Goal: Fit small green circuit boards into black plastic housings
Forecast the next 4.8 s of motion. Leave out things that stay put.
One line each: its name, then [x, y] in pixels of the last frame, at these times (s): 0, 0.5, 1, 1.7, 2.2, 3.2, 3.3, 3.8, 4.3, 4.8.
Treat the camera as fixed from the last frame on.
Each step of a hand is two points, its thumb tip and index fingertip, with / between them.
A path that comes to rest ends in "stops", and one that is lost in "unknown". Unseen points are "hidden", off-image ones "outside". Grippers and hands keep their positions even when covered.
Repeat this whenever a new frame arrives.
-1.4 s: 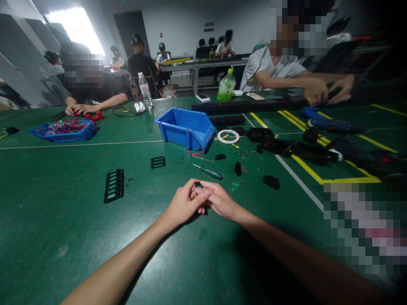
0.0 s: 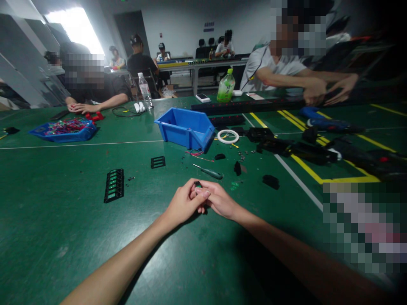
left hand: [209, 192]/[206, 190] [209, 192]/[206, 190] [209, 192]/[206, 190] [209, 192]/[207, 190] [208, 193]/[206, 190] [209, 192]/[207, 189] [209, 192]/[207, 189] [209, 192]/[207, 189] [206, 192]/[202, 176] [201, 192]/[204, 183]
right hand: [195, 190]/[189, 191] [195, 190]/[190, 191] [195, 190]/[189, 191] [195, 189]/[190, 191] [195, 190]/[190, 191] [196, 189]/[191, 191] [196, 189]/[192, 191] [196, 188]/[191, 193] [201, 181]/[194, 187] [201, 185]/[197, 190]

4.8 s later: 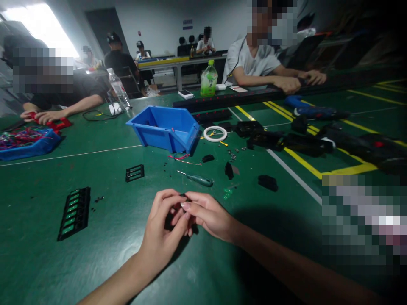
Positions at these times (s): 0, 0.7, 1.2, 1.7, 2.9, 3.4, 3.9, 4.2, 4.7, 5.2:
small black housing with green circuit board: [185, 202] [184, 207] [185, 210] [184, 213] stops
left hand: [184, 211]/[186, 200] [185, 215]/[184, 205] [185, 217]/[185, 206] [185, 220]/[185, 209] stops

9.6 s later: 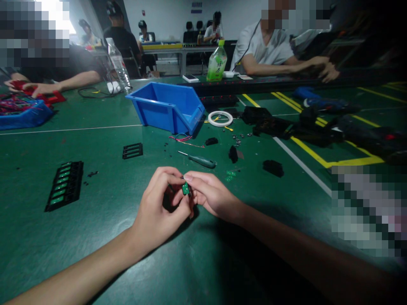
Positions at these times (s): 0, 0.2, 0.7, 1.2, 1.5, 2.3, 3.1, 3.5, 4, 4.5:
right hand: [183, 177]/[180, 188] [183, 177]/[180, 189] [183, 177]/[180, 189] [183, 178]/[180, 188] [183, 177]/[180, 188] [184, 181]/[180, 189] [183, 189]/[180, 193] [185, 191]/[182, 194] [186, 186]/[182, 190] [186, 176]/[178, 187]

